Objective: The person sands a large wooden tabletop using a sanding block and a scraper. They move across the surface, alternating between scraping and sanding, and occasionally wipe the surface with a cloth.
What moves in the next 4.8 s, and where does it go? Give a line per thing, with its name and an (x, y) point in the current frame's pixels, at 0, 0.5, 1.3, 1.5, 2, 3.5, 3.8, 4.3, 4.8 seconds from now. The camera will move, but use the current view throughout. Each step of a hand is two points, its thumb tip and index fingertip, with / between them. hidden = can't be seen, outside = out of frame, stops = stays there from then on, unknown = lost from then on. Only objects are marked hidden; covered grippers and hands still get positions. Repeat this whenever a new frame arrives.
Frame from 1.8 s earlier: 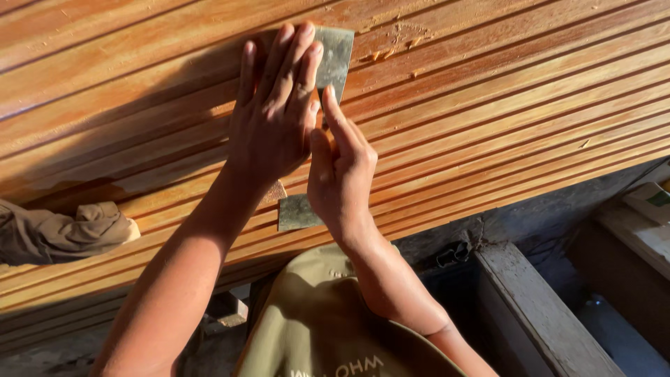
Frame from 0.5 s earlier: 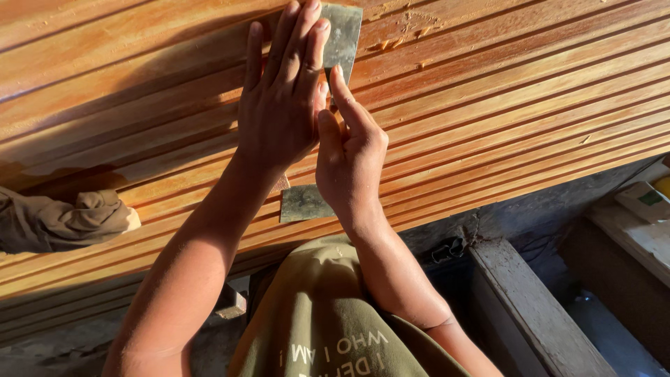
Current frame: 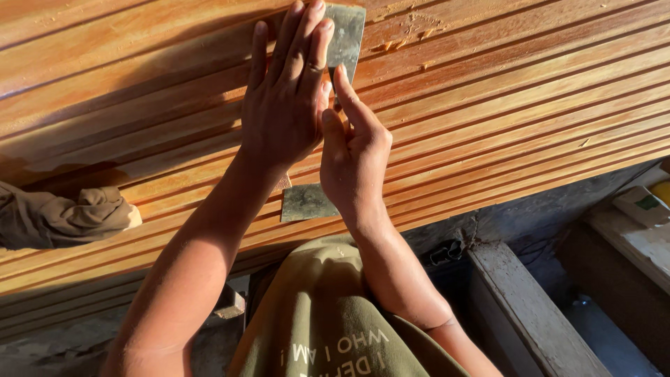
putty knife with wooden handle: (338, 63) (338, 61) (342, 64) (343, 60) (348, 66) (365, 58) (370, 60) (382, 55) (395, 50)
left hand: (321, 77)/(320, 21) (321, 76)/(320, 19) (324, 77)/(325, 20) (322, 77)/(325, 18) (328, 80)/(330, 22) (340, 74)/(346, 12) (350, 75)/(355, 15) (361, 69)/(369, 9) (368, 64)/(382, 3)
right hand: (330, 116)/(340, 69) (334, 115)/(343, 68) (338, 112)/(346, 66) (339, 113)/(348, 66) (345, 116)/(353, 68) (360, 110)/(369, 64) (367, 104)/(377, 57) (378, 101)/(388, 52) (392, 99)/(404, 54)

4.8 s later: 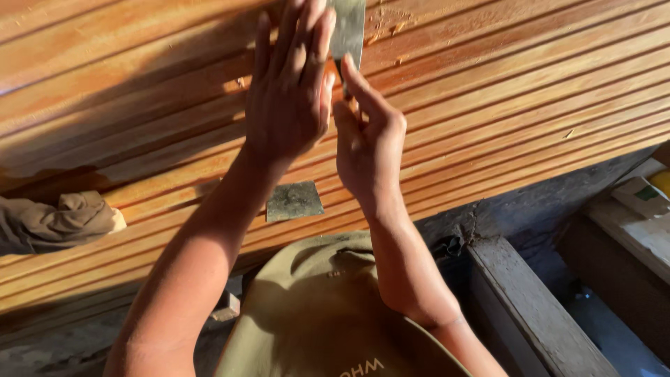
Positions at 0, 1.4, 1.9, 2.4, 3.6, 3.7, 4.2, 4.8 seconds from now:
putty knife with wooden handle: (343, 53) (359, 51) (366, 56) (376, 55) (428, 27) (434, 26) (479, 18) (524, 1)
left hand: (322, 68)/(324, 9) (338, 67)/(340, 9) (345, 68)/(351, 8) (354, 70)/(360, 14) (412, 56)/outside (419, 53)/outside (459, 44)/outside (481, 47)/outside
right hand: (344, 102)/(351, 57) (358, 101)/(365, 54) (367, 104)/(371, 58) (378, 105)/(382, 58) (428, 77)/(435, 34) (435, 72)/(446, 26) (481, 58)/(495, 17) (514, 56)/(530, 11)

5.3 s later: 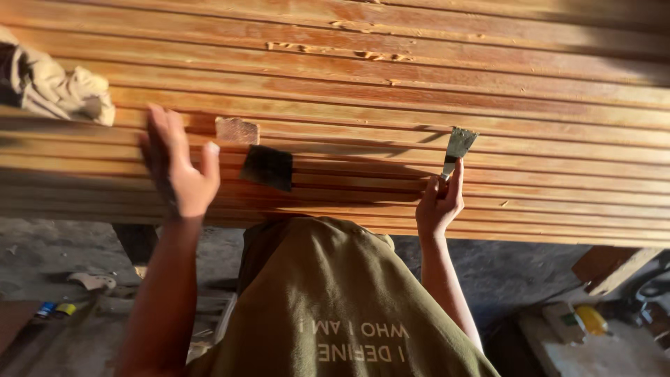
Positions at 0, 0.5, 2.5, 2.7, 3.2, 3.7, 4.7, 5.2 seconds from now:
putty knife with wooden handle: (451, 160) (445, 165) (234, 64) (227, 61) stops
crumpled tan cloth: (54, 84) (145, 14) hidden (36, 16) stops
left hand: (198, 141)/(144, 111) (258, 27)/(254, 19) (120, 1)/outside (192, 58)/(185, 20) (227, 73)/(225, 36) (227, 68)/(225, 35) stops
right hand: (438, 178)/(463, 156) (432, 183)/(457, 162) (239, 93)/(234, 47) (228, 92)/(231, 51) (218, 82)/(222, 48) stops

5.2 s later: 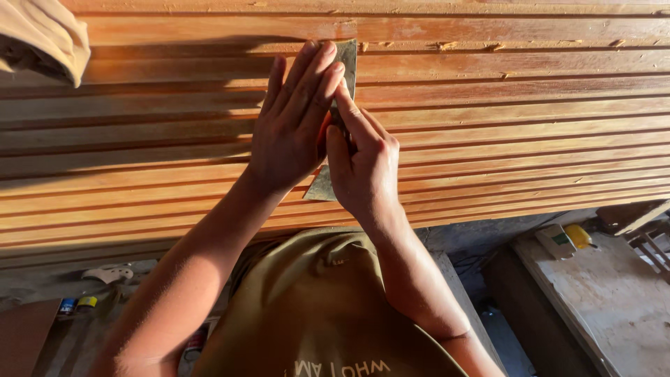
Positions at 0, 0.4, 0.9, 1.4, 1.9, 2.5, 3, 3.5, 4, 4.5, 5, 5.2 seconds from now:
putty knife with wooden handle: (341, 89) (338, 76) (344, 79) (344, 80) (324, 77) (303, 77) (378, 101) (399, 92) (396, 90) (398, 88) (403, 90) (408, 83)
left hand: (335, 98)/(336, 56) (337, 96)/(333, 51) (342, 99)/(338, 57) (342, 97)/(338, 54) (321, 93)/(317, 54) (304, 92)/(297, 53) (366, 112)/(374, 71) (388, 101)/(400, 61) (386, 100)/(395, 56) (389, 97)/(397, 56) (390, 97)/(405, 55) (394, 96)/(408, 56)
right hand: (337, 123)/(339, 74) (337, 120)/(337, 72) (340, 121)/(344, 73) (339, 118)/(341, 71) (319, 115)/(320, 70) (301, 120)/(299, 70) (368, 136)/(379, 89) (391, 122)/(405, 76) (391, 119)/(401, 75) (390, 119)/(402, 72) (397, 120)/(410, 74) (401, 119)/(414, 73)

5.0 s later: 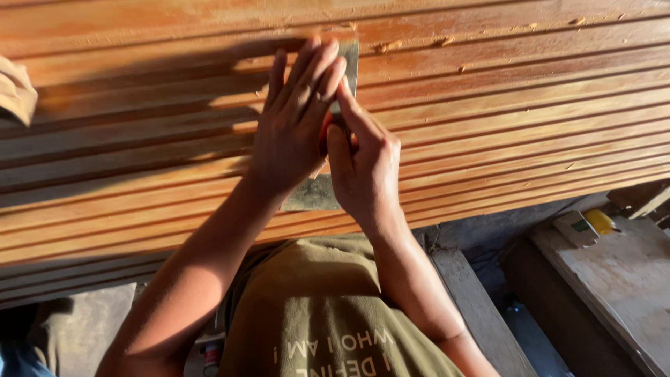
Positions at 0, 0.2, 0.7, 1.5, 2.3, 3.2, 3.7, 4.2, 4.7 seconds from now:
putty knife with wooden handle: (341, 91) (345, 83) (351, 83) (376, 123) (435, 149) (262, 107) (260, 101) (259, 104) (255, 100)
crumpled tan cloth: (16, 89) (16, 89) (16, 89) outside (237, 24) outside stops
left hand: (333, 100)/(338, 56) (337, 98)/(342, 56) (344, 101)/(348, 59) (74, 86)/outside (275, 60)/(271, 38) (262, 134)/(241, 88) (257, 128)/(237, 82) (260, 126)/(237, 80) (256, 125)/(232, 76)
right hand: (337, 123)/(343, 74) (340, 121)/(346, 73) (346, 123)/(353, 76) (372, 158)/(381, 120) (419, 182)/(439, 148) (259, 146)/(252, 100) (257, 141)/(251, 96) (254, 140)/(247, 95) (251, 136)/(242, 91)

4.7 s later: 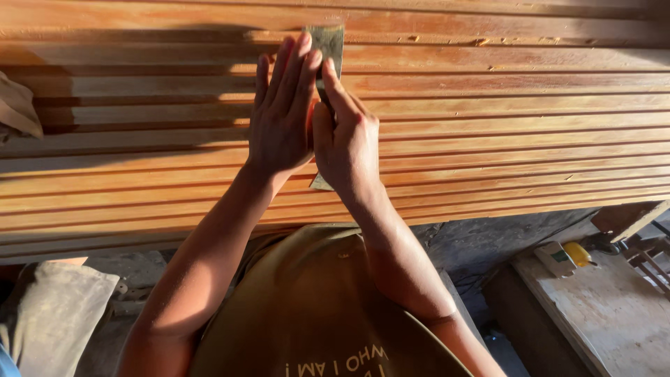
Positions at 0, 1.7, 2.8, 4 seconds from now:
putty knife with wooden handle: (323, 73) (424, 172) (446, 174) (446, 174)
left hand: (322, 95)/(312, 48) (337, 168)/(336, 154) (279, 73)/(239, 26) (248, 82)/(190, 42)
right hand: (325, 99)/(326, 57) (419, 192)/(432, 168) (469, 84)/(471, 58) (384, 32)/outside

